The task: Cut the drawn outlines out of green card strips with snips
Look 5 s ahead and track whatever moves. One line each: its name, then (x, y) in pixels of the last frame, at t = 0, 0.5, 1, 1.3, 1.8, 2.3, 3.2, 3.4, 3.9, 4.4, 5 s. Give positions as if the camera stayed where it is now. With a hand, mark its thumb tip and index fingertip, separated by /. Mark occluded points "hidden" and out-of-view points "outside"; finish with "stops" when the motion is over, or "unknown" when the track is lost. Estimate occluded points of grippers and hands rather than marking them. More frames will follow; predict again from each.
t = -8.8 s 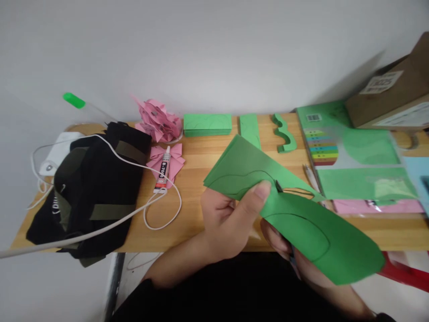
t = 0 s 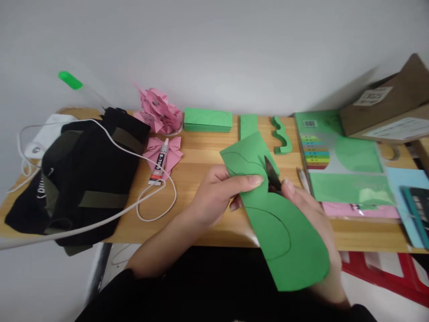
green card with drawn outlines: (273, 213) (274, 210) (276, 212) (274, 212) (275, 212) (276, 213) (272, 219) (271, 222) (268, 223) (268, 226) (270, 227)
blue-handled snips: (275, 182) (276, 181) (275, 181) (274, 182) (273, 180) (274, 181) (276, 189) (276, 191) (276, 194) (280, 194) (282, 194)
left hand: (264, 179)/(254, 191) (268, 179)/(250, 201) (267, 183)/(246, 201) (269, 181)/(245, 199) (267, 179)/(246, 198) (269, 181)/(246, 199) (269, 186)/(249, 201) (269, 187)/(251, 204) (267, 189)/(250, 203) (266, 191)/(261, 204) (269, 191)/(261, 204)
right hand: (277, 177)/(280, 210) (277, 178)/(287, 214) (276, 177)/(283, 217) (280, 181)/(276, 213) (275, 178)/(285, 213) (274, 177)/(286, 214) (276, 183)/(290, 218) (277, 186)/(289, 224) (278, 187)/(284, 224) (282, 186)/(280, 224) (284, 185)/(275, 220)

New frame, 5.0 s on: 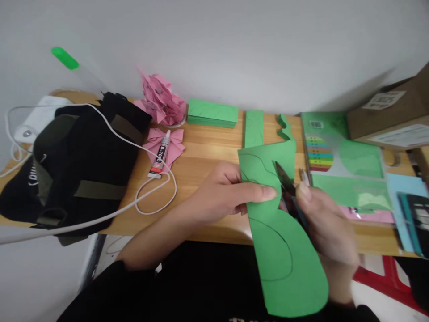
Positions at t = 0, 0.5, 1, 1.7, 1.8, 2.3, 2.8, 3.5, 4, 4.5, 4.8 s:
green card with drawn outlines: (279, 229) (281, 232) (281, 234) (280, 234) (281, 234) (292, 256) outside outside outside outside (276, 265)
blue-handled snips: (292, 195) (293, 197) (294, 198) (294, 202) (295, 202) (309, 218) (348, 290) hidden hidden (409, 276) (400, 298)
left hand: (281, 192)/(269, 205) (283, 195)/(276, 205) (283, 196)/(277, 208) (284, 195)/(274, 209) (284, 197)/(272, 211) (300, 212)/(277, 229) (332, 295)/(302, 311) outside outside (321, 264)/(253, 273) (278, 205)/(237, 233)
right hand: (295, 186)/(282, 221) (297, 187)/(290, 230) (297, 186)/(287, 226) (293, 187)/(286, 227) (293, 188)/(287, 228) (315, 198)/(313, 252) (363, 269)/(326, 309) unknown

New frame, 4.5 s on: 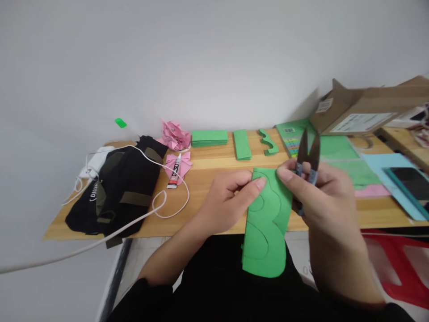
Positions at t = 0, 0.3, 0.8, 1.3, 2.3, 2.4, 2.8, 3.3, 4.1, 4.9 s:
green card with drawn outlines: (267, 221) (252, 196) (248, 199) (247, 188) (255, 197) (255, 199) (254, 196) (254, 193) (253, 194) (251, 196)
blue-handled snips: (306, 172) (302, 181) (277, 193) (276, 192) (275, 187) (274, 187) (277, 188) (275, 187) (271, 185) (270, 185)
left hand: (265, 178)/(237, 199) (243, 161)/(228, 186) (237, 153)/(230, 176) (235, 154)/(226, 179) (247, 159)/(234, 185) (250, 160)/(235, 186) (254, 161)/(235, 185) (253, 161)/(234, 185) (253, 161)/(235, 185) (249, 161)/(231, 185)
right hand: (277, 169)/(280, 181) (299, 175)/(277, 182) (277, 196)/(260, 178) (280, 192)/(258, 171) (275, 181)/(267, 197) (274, 180)/(280, 206) (275, 175)/(287, 210) (273, 172)/(286, 205) (270, 173)/(266, 202) (267, 173)/(268, 204)

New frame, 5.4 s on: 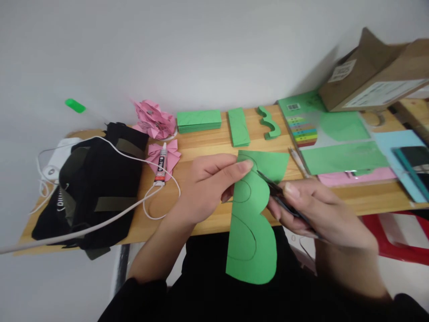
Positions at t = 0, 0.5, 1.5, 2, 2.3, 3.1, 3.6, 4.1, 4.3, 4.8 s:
left hand: (255, 161)/(230, 193) (255, 160)/(226, 193) (258, 167)/(226, 197) (260, 166)/(228, 194) (264, 170)/(228, 195) (259, 168)/(226, 200) (259, 168)/(225, 198) (261, 167)/(229, 196) (264, 165)/(228, 195) (259, 169)/(223, 191)
right hand: (282, 181)/(279, 221) (280, 183)/(296, 227) (287, 193)/(298, 234) (284, 191)/(303, 235) (282, 190)/(305, 234) (279, 185)/(303, 232) (279, 188)/(298, 229) (280, 185)/(302, 228) (279, 182)/(297, 225) (279, 180)/(281, 219)

